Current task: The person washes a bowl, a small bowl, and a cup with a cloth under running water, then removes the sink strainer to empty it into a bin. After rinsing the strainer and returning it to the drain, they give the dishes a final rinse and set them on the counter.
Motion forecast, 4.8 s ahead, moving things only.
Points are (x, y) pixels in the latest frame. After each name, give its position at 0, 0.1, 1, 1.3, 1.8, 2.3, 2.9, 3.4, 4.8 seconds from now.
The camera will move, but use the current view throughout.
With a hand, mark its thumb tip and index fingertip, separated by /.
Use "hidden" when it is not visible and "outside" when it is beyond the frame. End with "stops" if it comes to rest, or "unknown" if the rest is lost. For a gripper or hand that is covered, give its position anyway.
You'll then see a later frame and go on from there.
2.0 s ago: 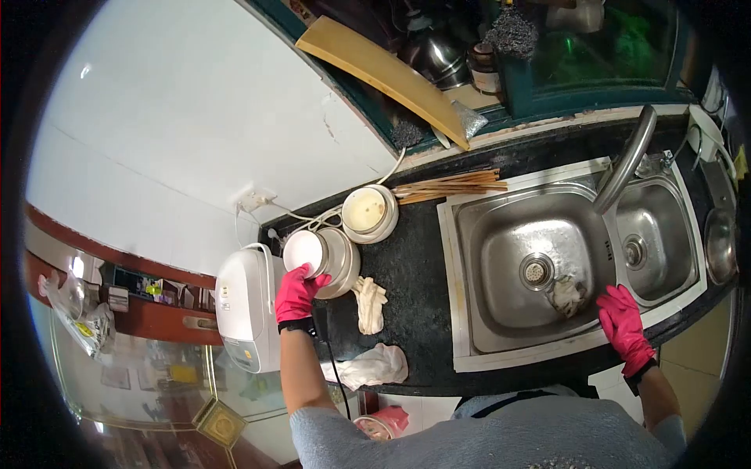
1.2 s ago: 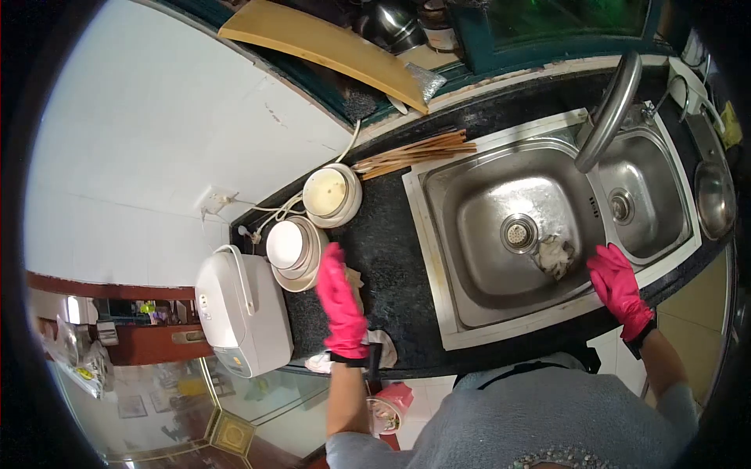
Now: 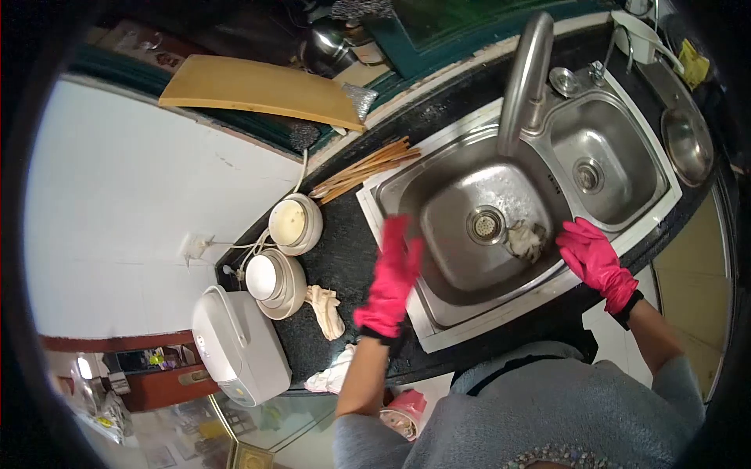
white bowl with patterned outside: (287, 222) (287, 222) (287, 222) (287, 222) (287, 222) (287, 222) (287, 222) (288, 221) (328, 218)
stack of white dark-rimmed bowls: (299, 227) (299, 227) (299, 227) (299, 227) (299, 227) (299, 227) (299, 227) (302, 225) (342, 226)
left hand: (418, 245)/(406, 221) (379, 260)/(366, 242) (455, 196)/(452, 167) (437, 196)/(438, 166) (434, 235)/(423, 232) (425, 271)/(424, 261) (281, 231)/(269, 232) (288, 237)/(276, 224) (310, 222)/(311, 221)

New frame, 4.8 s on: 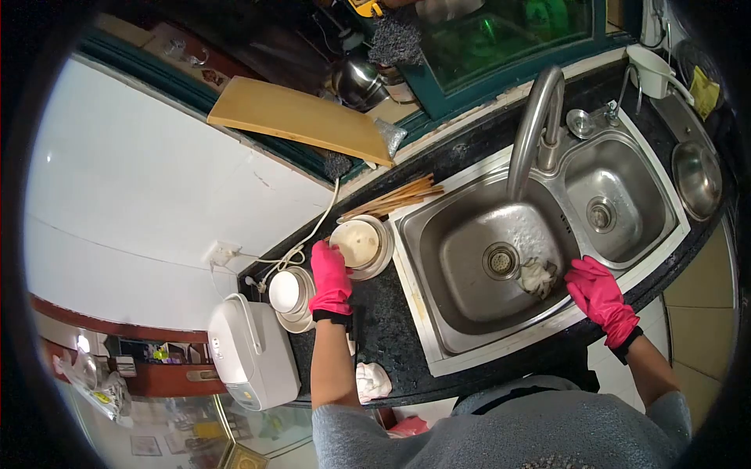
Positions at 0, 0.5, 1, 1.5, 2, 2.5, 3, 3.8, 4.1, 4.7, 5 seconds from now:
white bowl with patterned outside: (354, 244) (401, 254) (518, 275) (517, 251) (511, 242) (507, 239) (501, 241) (494, 238) (493, 238) (504, 249) (515, 274)
wet grey-beige dishcloth: (536, 277) (536, 277) (536, 277) (536, 277) (536, 277) (536, 277) (531, 280) (540, 285) (547, 254) (517, 257) (511, 263)
left hand: (337, 245)/(338, 244) (380, 253)/(375, 252) (510, 301)/(512, 297) (513, 264)/(510, 248) (506, 260)/(494, 240) (504, 259)/(487, 238) (502, 253)/(490, 237) (493, 249)/(474, 222) (492, 252)/(474, 226) (506, 274)/(481, 242) (507, 288)/(500, 249)
right hand: (576, 288)/(574, 280) (575, 288)/(574, 280) (575, 289)/(574, 280) (578, 132)/(571, 127) (541, 97)/(543, 111) (548, 105)/(547, 116) (547, 279)/(539, 268) (547, 292)/(549, 281) (541, 244)/(540, 244) (503, 263)/(499, 258) (517, 266)/(512, 254)

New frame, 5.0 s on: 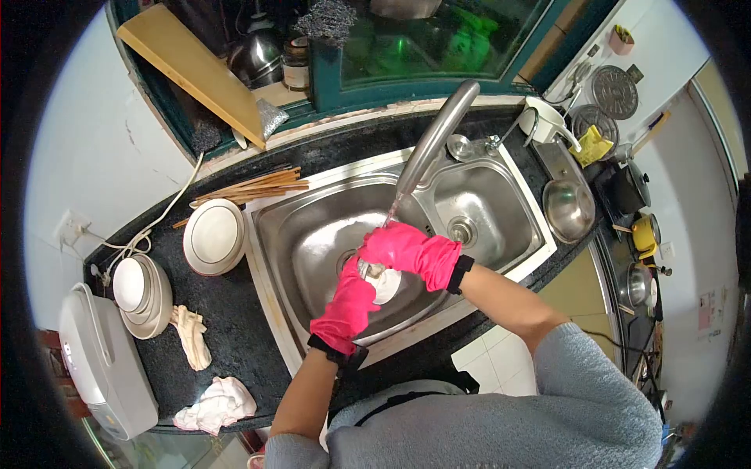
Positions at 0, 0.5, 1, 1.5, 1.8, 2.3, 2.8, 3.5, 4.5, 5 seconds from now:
white bowl with patterned outside: (379, 279) (372, 253) (371, 246) (372, 261) (371, 240) (375, 259) (383, 254) (380, 254) (373, 260) (368, 245)
wet grey-beige dishcloth: (373, 269) (385, 259) (380, 259) (377, 239) (376, 262) (380, 240) (388, 237) (388, 241) (382, 243) (384, 246)
left hand: (372, 293)/(363, 253) (364, 267)/(349, 234) (373, 263)/(347, 231) (361, 263)/(355, 233) (363, 259)/(349, 225) (358, 261)/(363, 230) (364, 259)/(359, 227) (377, 266)/(370, 226) (360, 264)/(361, 233) (360, 256)/(358, 222)
right hand: (382, 271)/(377, 259) (373, 272)/(369, 270) (371, 254)/(361, 256) (369, 247)/(366, 237) (367, 257)/(357, 264) (380, 246)/(382, 239) (387, 248)/(389, 240) (385, 250)/(383, 237) (383, 250)/(381, 235) (381, 246)/(387, 222)

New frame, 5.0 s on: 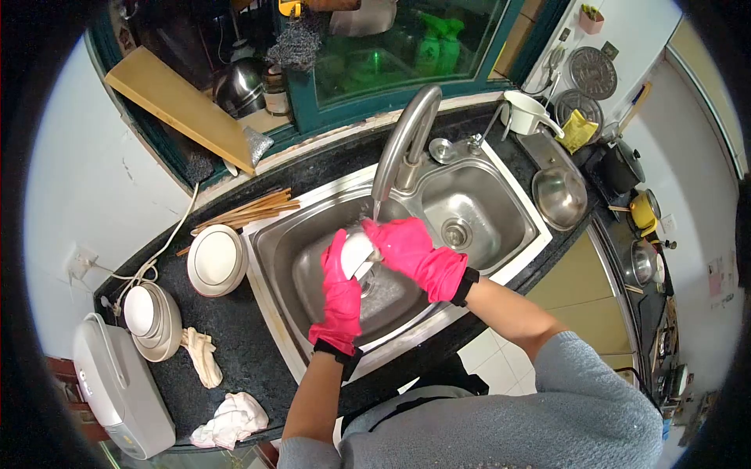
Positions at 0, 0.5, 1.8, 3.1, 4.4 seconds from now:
white bowl with patterned outside: (358, 254) (366, 252) (384, 260) (374, 264) (350, 249)
wet grey-beige dishcloth: (375, 254) (395, 249) (387, 244) (377, 250) (379, 271)
left hand: (352, 266)/(346, 234) (358, 269)/(350, 233) (368, 238)/(372, 239) (373, 261)/(363, 235) (371, 278)/(366, 268)
right hand: (372, 254)/(375, 231) (382, 255)/(375, 230) (393, 254)/(396, 236) (373, 253)/(372, 245) (379, 244)/(375, 248)

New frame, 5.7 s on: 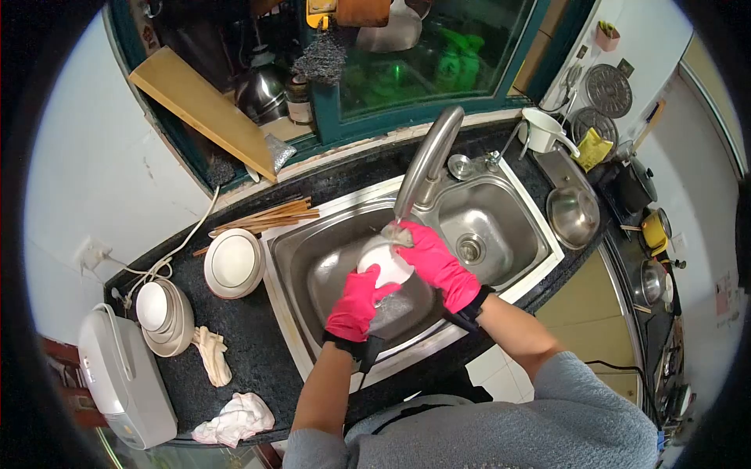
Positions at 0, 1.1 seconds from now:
wet grey-beige dishcloth: (397, 234) (407, 254)
left hand: (381, 267)/(381, 261) (373, 267)/(371, 248)
right hand: (399, 254)/(391, 230) (410, 260)/(404, 252)

